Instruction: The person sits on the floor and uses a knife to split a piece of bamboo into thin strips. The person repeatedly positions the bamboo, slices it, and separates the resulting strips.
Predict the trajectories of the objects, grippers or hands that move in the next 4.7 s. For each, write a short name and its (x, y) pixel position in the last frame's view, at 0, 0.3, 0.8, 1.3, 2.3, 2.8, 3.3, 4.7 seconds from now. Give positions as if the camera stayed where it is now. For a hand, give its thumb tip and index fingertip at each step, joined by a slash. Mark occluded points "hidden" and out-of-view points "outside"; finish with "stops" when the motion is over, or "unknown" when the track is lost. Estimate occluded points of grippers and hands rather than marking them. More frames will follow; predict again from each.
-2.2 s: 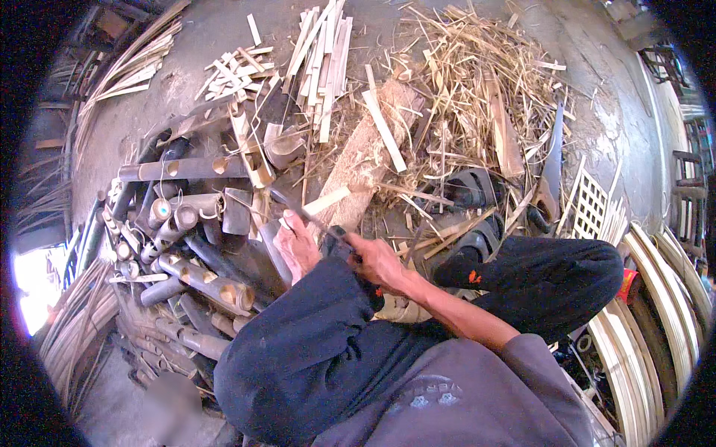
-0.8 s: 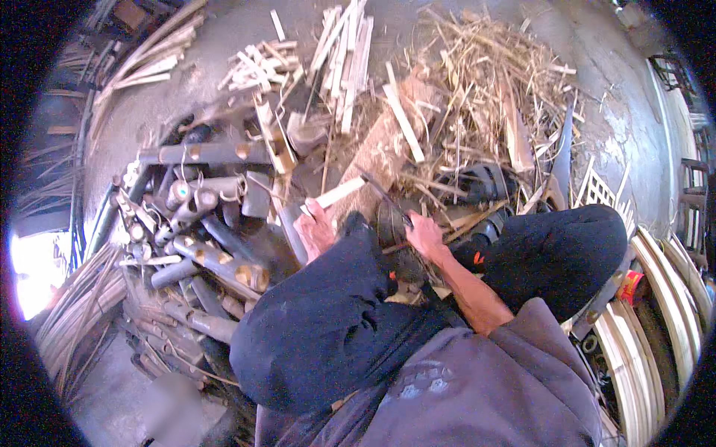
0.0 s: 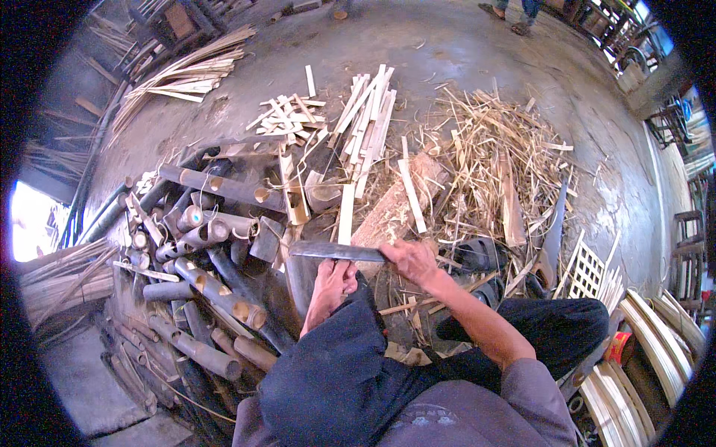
large steel knife with dark handle: (341, 251) (351, 241) (415, 169) (413, 197) (395, 270) (401, 278) (402, 254) (387, 257)
short pale bamboo strip: (346, 220) (351, 211) (384, 231) (384, 249) hidden hidden hidden hidden
short pale bamboo strip: (412, 196) (412, 196) (412, 196) (412, 196) (412, 196) (403, 163) (337, 219) (348, 239)
left hand: (347, 252)/(352, 260) (347, 258)/(353, 261) (369, 257)/(361, 263) (369, 269)/(359, 280) (397, 200)/(387, 198) (398, 206)/(389, 192) (316, 215)/(321, 209) (315, 234)/(328, 237)
right hand: (390, 256)/(388, 251) (404, 235)/(400, 230) (400, 197)/(398, 204) (401, 205)/(397, 215) (400, 299)/(412, 294) (403, 294)/(409, 285) (408, 289)/(414, 270) (399, 279)/(397, 290)

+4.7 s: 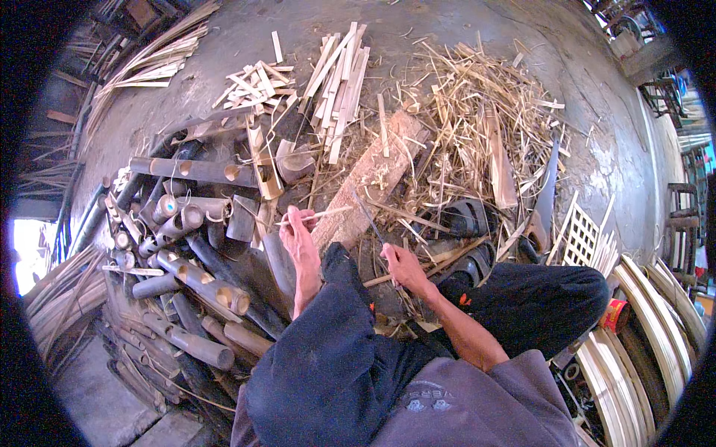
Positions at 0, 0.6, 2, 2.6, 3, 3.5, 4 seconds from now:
large steel knife with dark handle: (371, 223) hidden (433, 147) (401, 199) (393, 203) (419, 217) (374, 211)
short pale bamboo strip: (315, 216) (273, 227) (219, 249) hidden hidden hidden hidden
left hand: (289, 208)/(305, 209) (340, 211)/(339, 205) (318, 249)/(324, 253) (295, 165)/(287, 158) (353, 250)/(346, 241) (353, 249)/(348, 241) (343, 249)/(339, 241)
right hand: (385, 247)/(385, 258) (387, 253)/(386, 258) (437, 168)/(447, 168) (418, 222)/(428, 222) (408, 233)/(414, 235) (444, 198)/(445, 207) (386, 252)/(399, 240)

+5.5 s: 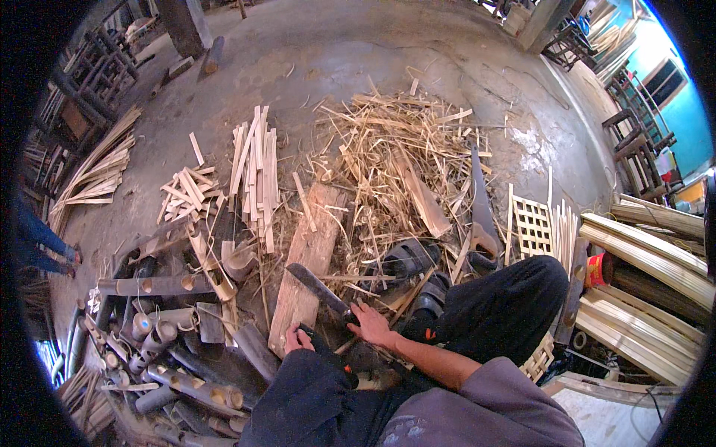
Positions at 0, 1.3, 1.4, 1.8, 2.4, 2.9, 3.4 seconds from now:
large steel knife with dark handle: (321, 291) (332, 282) (333, 283) (332, 285) (330, 287) (325, 291) (323, 290)

